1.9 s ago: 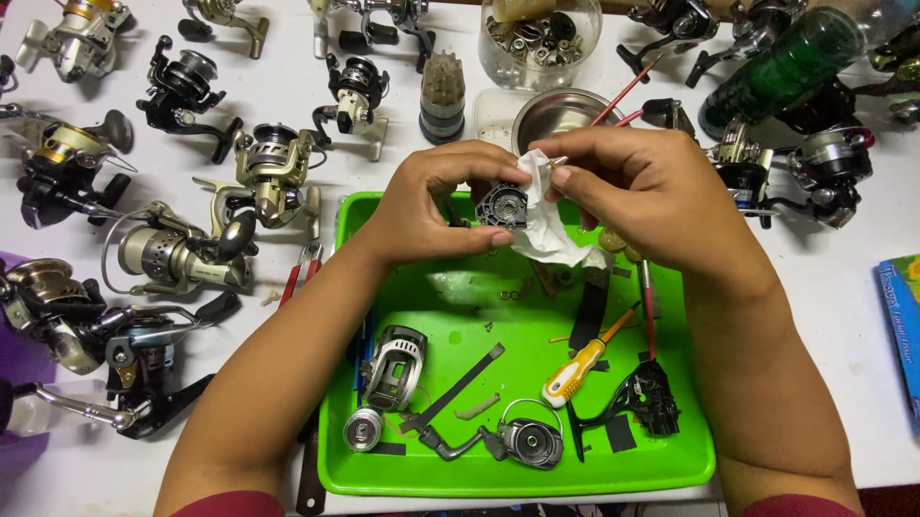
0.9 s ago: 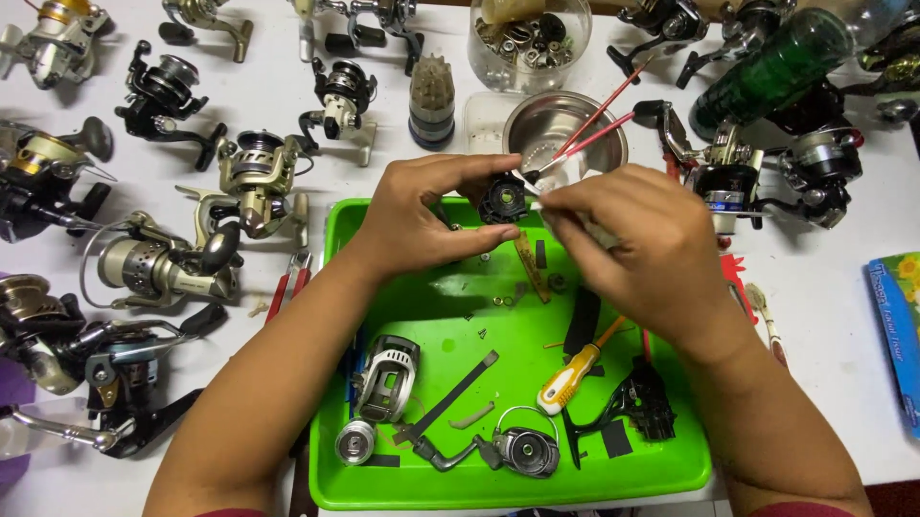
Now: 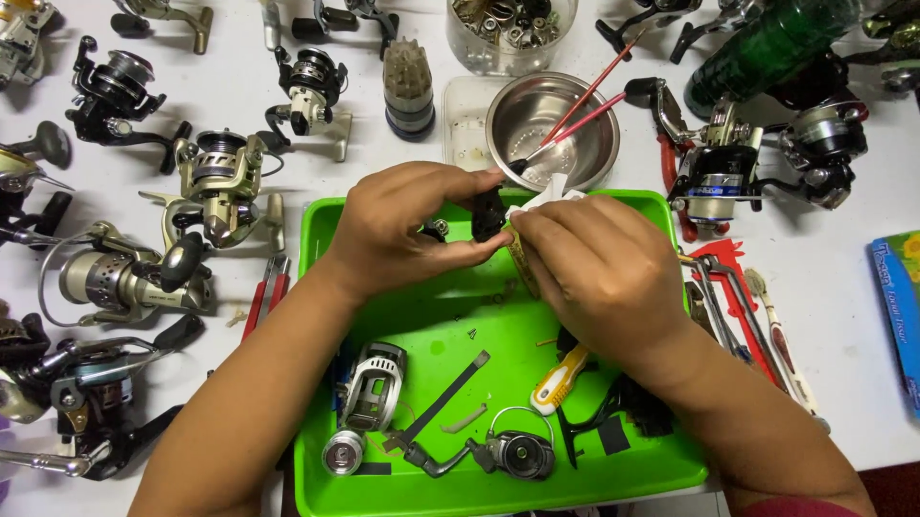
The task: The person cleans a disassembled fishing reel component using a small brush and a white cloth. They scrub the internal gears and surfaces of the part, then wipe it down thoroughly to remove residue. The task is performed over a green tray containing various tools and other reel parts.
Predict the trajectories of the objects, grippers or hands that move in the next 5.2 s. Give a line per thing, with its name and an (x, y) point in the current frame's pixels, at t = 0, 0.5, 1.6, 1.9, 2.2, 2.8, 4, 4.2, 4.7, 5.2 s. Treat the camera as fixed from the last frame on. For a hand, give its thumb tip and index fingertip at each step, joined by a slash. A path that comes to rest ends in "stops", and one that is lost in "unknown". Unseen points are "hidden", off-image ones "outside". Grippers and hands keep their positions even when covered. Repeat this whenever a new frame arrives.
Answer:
black reel side cover: (487, 214) (484, 198) (491, 205) (490, 203) (472, 170) (485, 187) (495, 206) (496, 208) (494, 205) (495, 198)
white tissue cloth: (548, 197) (562, 184) (520, 265) (528, 256) (547, 205) (555, 181) (544, 208) (546, 200) (544, 186) (542, 222)
left hand: (509, 234)/(495, 181) (503, 230)/(484, 163) (512, 234)/(499, 171) (510, 229)/(494, 173) (492, 208)/(467, 136) (502, 227)/(482, 144) (502, 250)/(508, 167) (501, 249)/(509, 169) (499, 249)/(508, 167) (498, 241)/(502, 158)
right hand: (516, 227)/(520, 222) (539, 221)/(532, 206) (525, 214)/(520, 194) (528, 210)/(521, 198) (549, 205)/(542, 195) (543, 205)/(537, 203) (552, 211)/(531, 202) (554, 216)/(537, 207) (548, 218)/(526, 213) (548, 218)/(529, 200)

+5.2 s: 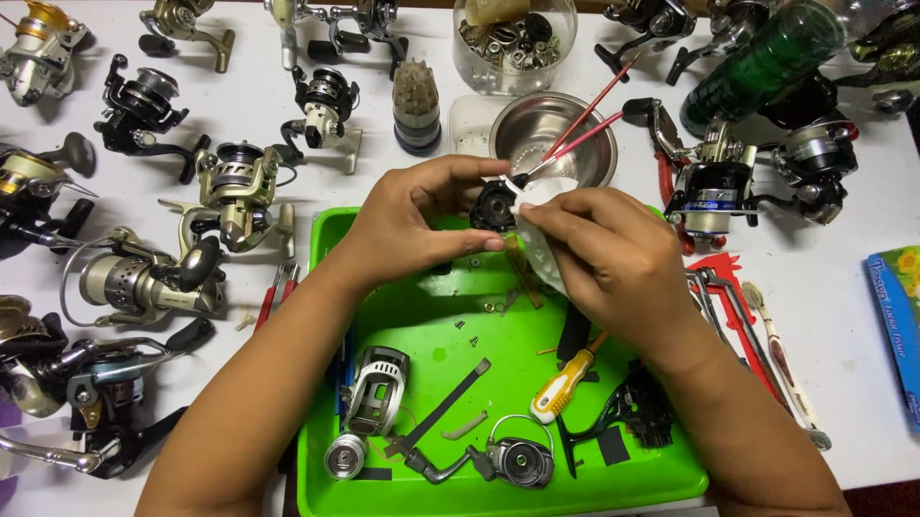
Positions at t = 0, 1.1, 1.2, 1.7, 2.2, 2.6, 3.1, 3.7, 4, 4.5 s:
black reel side cover: (496, 207) (508, 231) (506, 231) (505, 225) (506, 217) (505, 221) (503, 228) (494, 235) (493, 245) (495, 253)
white tissue cloth: (540, 230) (550, 193) (549, 194) (556, 191) (554, 191) (554, 192) (560, 196) (543, 202) stops
thin wooden stick: hidden hidden hidden hidden hidden hidden (692, 223) (685, 217) (684, 223) (679, 239)
left hand: (498, 248)/(503, 170) (519, 267)/(524, 204) (514, 266)/(525, 205) (512, 253)/(531, 194) (502, 230)/(523, 198) (496, 219)/(525, 206) (496, 222)/(527, 212) (485, 217)/(508, 227) (486, 223)/(501, 244) (492, 231)/(506, 250)
right hand: (546, 226)/(528, 208) (554, 223)/(530, 218) (553, 225)/(526, 217) (558, 217)/(531, 214) (561, 213)/(531, 209) (553, 217)/(530, 220) (550, 224)/(529, 223) (536, 233)/(523, 233) (537, 235)/(523, 234) (527, 236)/(522, 244)

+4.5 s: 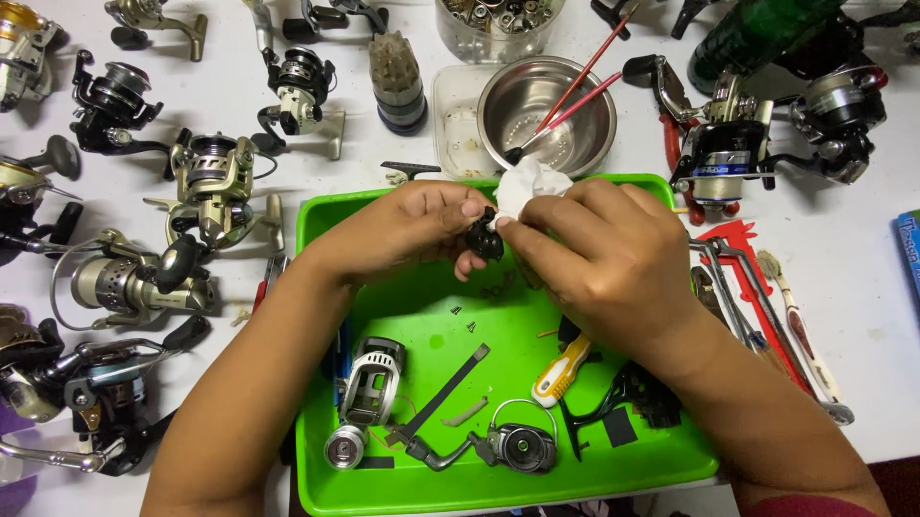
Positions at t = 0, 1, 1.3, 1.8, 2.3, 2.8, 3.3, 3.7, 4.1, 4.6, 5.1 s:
black reel side cover: (484, 236) (486, 250) (486, 249) (490, 215) (491, 183) (485, 186) (488, 192) (494, 195) (496, 199) (501, 216) (498, 214)
white tissue cloth: (528, 187) (525, 175) (530, 174) (545, 188) (545, 238) (533, 261) (537, 224) (537, 189) (533, 227) (538, 270) (524, 276)
thin wooden stick: (677, 211) (676, 192) (678, 196) hidden hidden hidden hidden hidden hidden hidden hidden
left hand: (479, 213)/(497, 232) (482, 220)/(497, 248) (481, 221)/(496, 249) (480, 205)/(505, 197) (469, 209)/(495, 152) (480, 227)/(496, 146) (488, 237)/(496, 161) (497, 243)/(498, 166) (500, 240)/(503, 170) (502, 236)/(519, 198) (502, 228)/(511, 196)
right hand: (512, 217)/(507, 225) (510, 233)/(502, 235) (511, 231)/(502, 235) (541, 214)/(526, 221) (554, 186)/(541, 177) (545, 199)/(527, 184) (544, 192)/(529, 187) (538, 195)/(527, 191) (536, 200)/(522, 195) (536, 206)/(539, 207) (535, 211)/(529, 210)

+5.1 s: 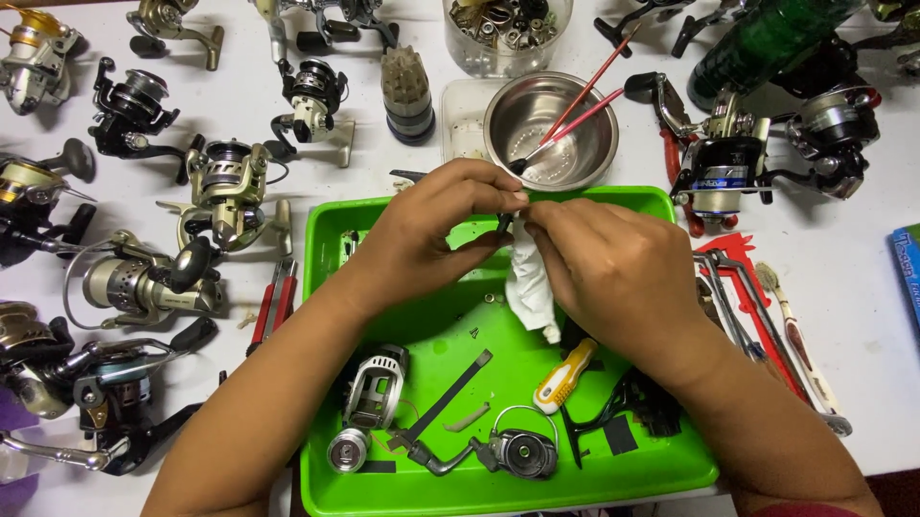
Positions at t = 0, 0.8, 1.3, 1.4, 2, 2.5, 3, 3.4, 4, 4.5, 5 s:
black reel side cover: (505, 223) (503, 221) (500, 221) (503, 222) (505, 225) (510, 226) (510, 222) (489, 202) (489, 206) (490, 218) (489, 221)
white tissue cloth: (529, 283) (533, 258) (534, 239) (536, 254) (528, 270) (537, 265) (540, 256) (546, 234) (545, 238) (537, 252) (531, 252)
left hand: (508, 235)/(518, 205) (508, 235)/(516, 204) (504, 238)/(513, 199) (505, 239)/(515, 201) (507, 240)/(516, 203) (514, 253)/(529, 198) (512, 255)/(529, 189) (467, 220)/(511, 163) (465, 206)/(514, 192) (469, 197)/(517, 219) (471, 199)/(513, 223)
right hand: (540, 220)/(535, 219) (531, 215)/(529, 212) (531, 225)/(524, 223) (535, 218)/(528, 215) (533, 234)/(519, 222) (533, 226)/(527, 220) (546, 209)/(534, 199) (564, 204)/(554, 194) (554, 208)/(548, 201) (541, 219)/(530, 217) (537, 228)/(524, 222)

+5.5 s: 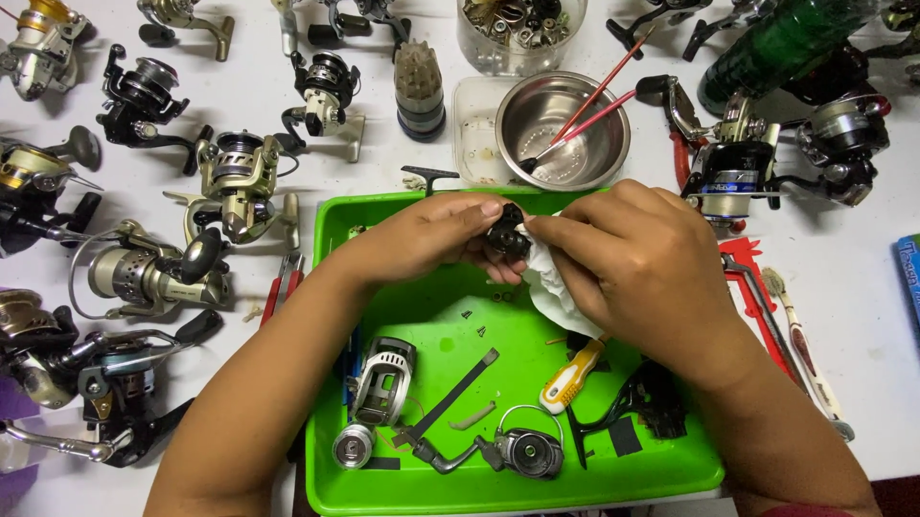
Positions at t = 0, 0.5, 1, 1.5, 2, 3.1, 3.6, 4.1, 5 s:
black reel side cover: (507, 233) (508, 235) (511, 236) (512, 234) (511, 218) (510, 206) (509, 210) (505, 206) (464, 158)
white tissue cloth: (551, 284) (545, 278) (541, 271) (549, 277) (552, 239) (530, 249) (547, 259) (548, 239) (510, 260)
left hand: (496, 210)/(519, 245) (502, 214)/(518, 247) (507, 219)/(525, 248) (507, 215)/(525, 245) (499, 208)/(531, 217) (501, 200)/(528, 199) (493, 200)/(535, 196) (485, 192)/(533, 190) (441, 149)/(489, 139)
right hand: (553, 237)/(531, 224) (548, 239)/(530, 226) (545, 251)/(538, 240) (547, 240)/(531, 227) (553, 228)/(534, 228) (559, 233)/(532, 232) (580, 222)/(551, 206) (616, 212)/(566, 204) (591, 216)/(552, 207)

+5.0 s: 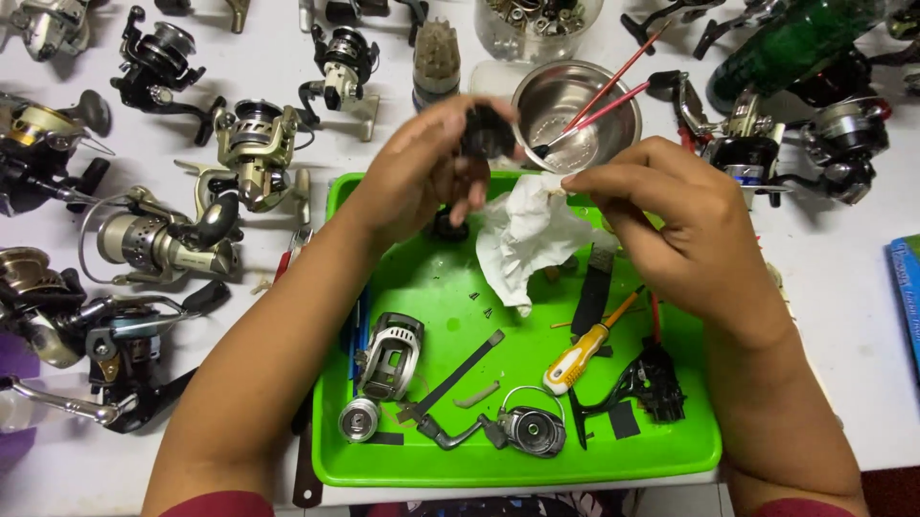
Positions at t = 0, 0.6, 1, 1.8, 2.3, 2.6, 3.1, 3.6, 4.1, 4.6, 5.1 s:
black reel side cover: (486, 134) (516, 200) (500, 171) (502, 155) (520, 197) (523, 203) (527, 206) (532, 213) stops
white tissue cloth: (526, 237) (547, 220) (535, 195) (539, 170) (542, 201) (542, 211) (539, 231) (542, 238) (550, 260) stops
thin wooden stick: hidden hidden hidden (610, 141) (580, 182) (583, 178) (565, 181) (567, 175) hidden hidden hidden
left hand: (465, 122)/(510, 117) (512, 179)/(543, 197) (488, 149)/(526, 164) (487, 138)/(523, 143) (520, 186)/(544, 191) (522, 192)/(547, 193) (528, 196)/(551, 202) (533, 207)/(555, 204) (539, 211)/(555, 215) (544, 210)/(559, 216) (532, 201)/(555, 209)
right hand: (608, 196)/(570, 185) (584, 179)/(571, 151) (608, 174)/(604, 128) (618, 157)/(594, 131) (579, 195)/(570, 150) (575, 195)/(564, 162) (578, 186)/(563, 167) (571, 182)/(573, 170) (572, 189)/(567, 170) (568, 196)/(569, 177) (571, 194)/(558, 175)

